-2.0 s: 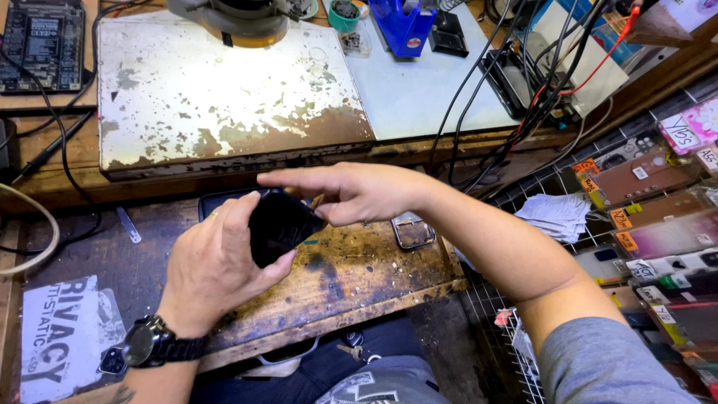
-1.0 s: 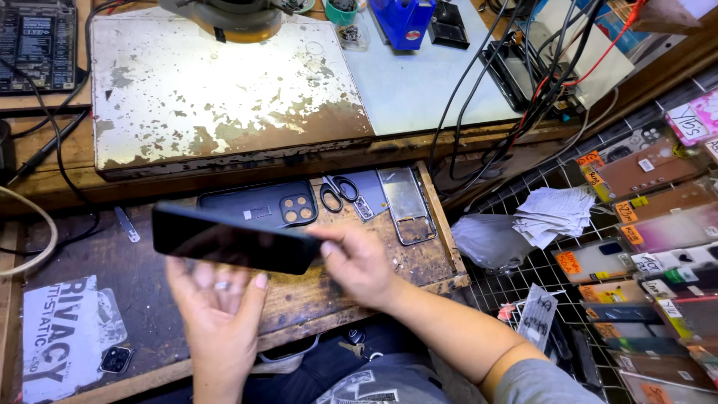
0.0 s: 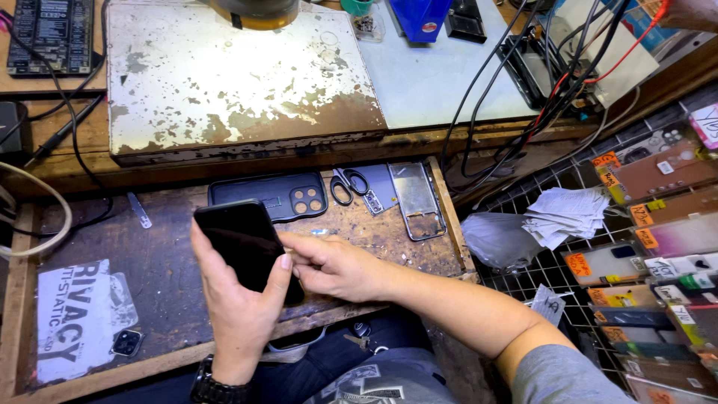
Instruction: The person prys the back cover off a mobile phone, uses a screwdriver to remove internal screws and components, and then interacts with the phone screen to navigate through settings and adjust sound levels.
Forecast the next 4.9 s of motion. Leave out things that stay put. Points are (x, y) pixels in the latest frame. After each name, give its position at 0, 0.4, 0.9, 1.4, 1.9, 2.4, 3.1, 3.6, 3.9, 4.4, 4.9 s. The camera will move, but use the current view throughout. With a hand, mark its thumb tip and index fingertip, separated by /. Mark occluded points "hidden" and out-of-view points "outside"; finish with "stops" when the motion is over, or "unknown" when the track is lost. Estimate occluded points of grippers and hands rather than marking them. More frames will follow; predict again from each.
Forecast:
black smartphone body: (247, 247) (259, 256) (267, 256) (218, 239) (218, 244) (237, 249) (240, 251) (241, 254) (239, 254) (238, 255) (244, 255)
dark blue phone back cover: hidden hidden hidden (227, 235) (225, 240) (241, 245) (246, 244) (248, 245) (251, 243) (254, 240) (263, 218)
left hand: (285, 260)/(191, 219) (294, 268)/(209, 221) (311, 270)/(215, 224) (243, 240)/(151, 215) (251, 248)/(145, 207) (260, 254)/(171, 210) (260, 257)/(188, 210) (261, 260)/(193, 211) (260, 260)/(189, 211) (266, 255)/(178, 204) (268, 261)/(192, 194)
right hand: (296, 273)/(268, 234) (293, 239)/(263, 202) (297, 218)/(273, 211) (298, 283)/(261, 250) (298, 287)/(265, 250) (305, 296)/(278, 252) (305, 286)/(278, 247) (299, 289)/(274, 257) (310, 283)/(281, 239) (306, 291)/(279, 246) (309, 255)/(293, 206)

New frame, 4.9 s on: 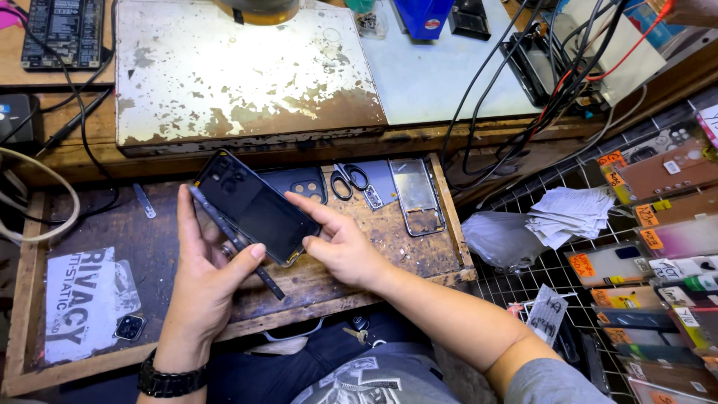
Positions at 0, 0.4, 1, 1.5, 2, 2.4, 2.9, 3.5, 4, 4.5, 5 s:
black smartphone body: (236, 242) (221, 258) (219, 274) (249, 267) (229, 258) (251, 246) (344, 233) (343, 234) (333, 240) (330, 247) (330, 253)
dark blue phone back cover: (256, 206) (268, 208) (340, 243) (352, 236) (326, 245) (285, 268) (261, 262) (230, 254) (207, 258) stops
left hand: (259, 249)/(183, 181) (220, 257)/(219, 208) (231, 261)/(242, 247) (267, 266)/(273, 228) (236, 287)/(221, 220) (258, 281)/(248, 212) (280, 280)/(262, 225) (225, 283)/(209, 225) (285, 284)/(271, 235) (310, 277)/(304, 232) (322, 285)/(314, 234)
right hand: (302, 243)/(286, 194) (312, 241)/(301, 197) (380, 225)/(361, 214) (370, 258)/(369, 209) (348, 271)/(344, 216) (290, 286)/(289, 206) (382, 223)/(374, 196) (376, 217)/(372, 198) (369, 229)/(372, 207) (373, 212)/(372, 202) (367, 246)/(370, 218)

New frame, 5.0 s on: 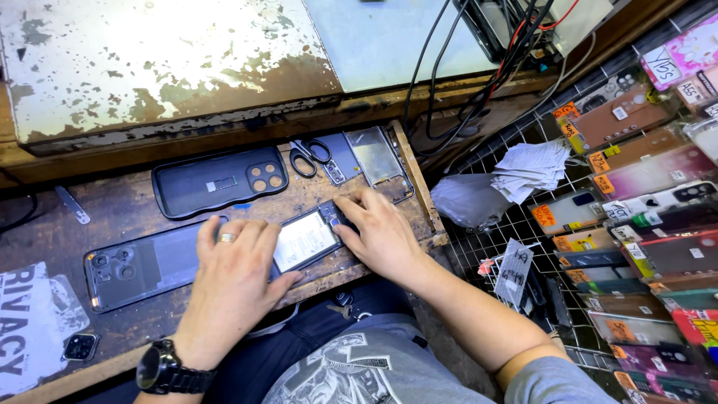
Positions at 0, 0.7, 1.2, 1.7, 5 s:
black smartphone body: (298, 241) (303, 221) (320, 211) (317, 225) (295, 206)
left hand: (294, 276)/(279, 222) (322, 259)/(290, 249) (236, 223)/(230, 212) (211, 204)/(215, 204) (240, 259)/(221, 233)
right hand: (337, 229)/(338, 199) (317, 197)/(305, 174) (309, 229)/(328, 175) (329, 250)/(290, 212) outside

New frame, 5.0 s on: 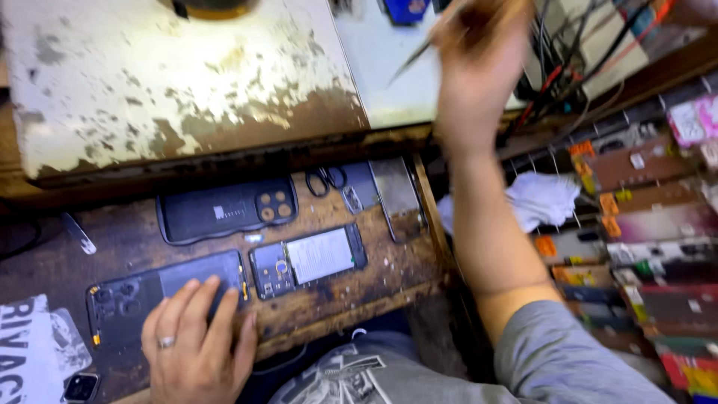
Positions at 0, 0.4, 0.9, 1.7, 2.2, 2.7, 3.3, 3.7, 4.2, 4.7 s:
black smartphone body: (307, 260) (304, 270) (303, 281) stops
small precision screwdriver: (432, 43) (362, 276) (374, 221) (362, 228) (357, 228) (349, 232) stops
left hand: (248, 319)/(229, 293) (278, 320)/(262, 263) (276, 323)/(260, 273) (276, 326)/(256, 273) (274, 324)/(252, 285) (272, 323)/(249, 286) (273, 322)/(250, 284) (273, 325)/(252, 283) (336, 255)/(332, 242) (334, 240)/(333, 241)
right hand: (437, 10)/outside (358, 279)/(369, 257) (368, 233)/(394, 202) (356, 237)/(375, 209) (351, 235)/(362, 211) (345, 231)/(345, 207) (349, 227)/(349, 197) (349, 227)/(352, 204) (348, 232)/(350, 205) (353, 233)/(355, 206)

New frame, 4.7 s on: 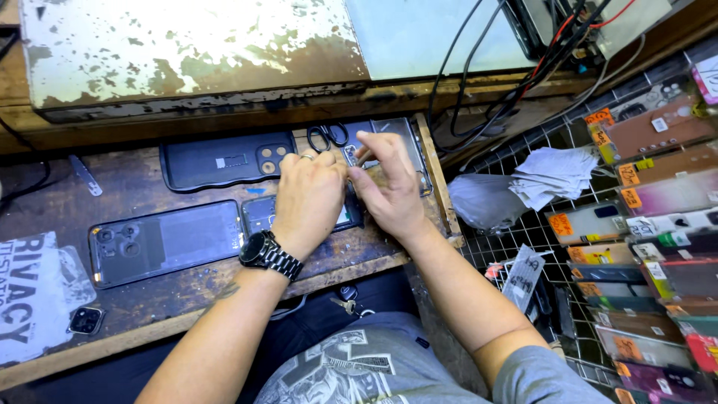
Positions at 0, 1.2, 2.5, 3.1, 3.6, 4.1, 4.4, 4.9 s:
small precision screwdriver: (359, 160) (378, 156) (364, 156) (367, 160) (367, 155) (371, 154) (373, 154) (396, 151)
left hand: (341, 175)/(340, 178) (199, 221)/(192, 223) (309, 241)/(296, 199) (308, 241)/(295, 199) (308, 242)/(295, 198) (345, 203)/(343, 180) (348, 175)/(348, 177) (346, 183)/(345, 188)
right hand: (360, 163)/(363, 130) (375, 163)/(386, 132) (357, 161)/(362, 134) (361, 161)/(363, 131) (365, 160)/(369, 127) (367, 163)/(374, 124) (369, 165)/(375, 128) (389, 157)/(417, 124)

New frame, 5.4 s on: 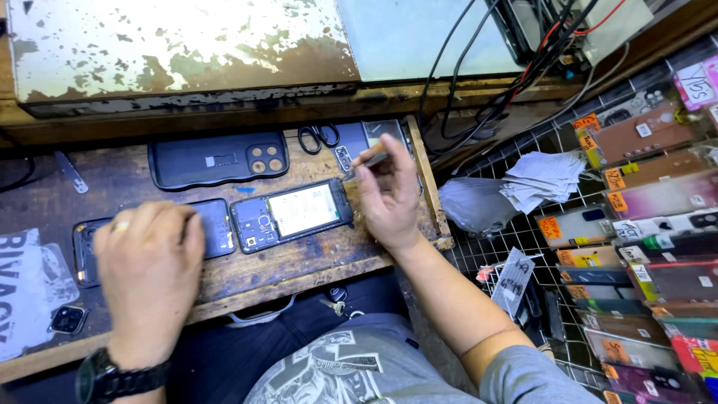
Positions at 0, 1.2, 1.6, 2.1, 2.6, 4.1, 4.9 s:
small precision screwdriver: (369, 163) (271, 178) (249, 189) (254, 183) (254, 184) (262, 188) (298, 161)
left hand: (200, 217)/(190, 215) (265, 254)/(242, 194) (263, 257)/(242, 194) (262, 258)/(241, 194) (261, 258)/(240, 194) (257, 207)/(253, 207) (177, 240)/(169, 240)
right hand: (361, 175)/(384, 139) (264, 188)/(265, 157) (250, 197)/(240, 171) (254, 183)/(241, 154) (257, 186)/(242, 155) (260, 201)/(248, 159) (292, 174)/(303, 128)

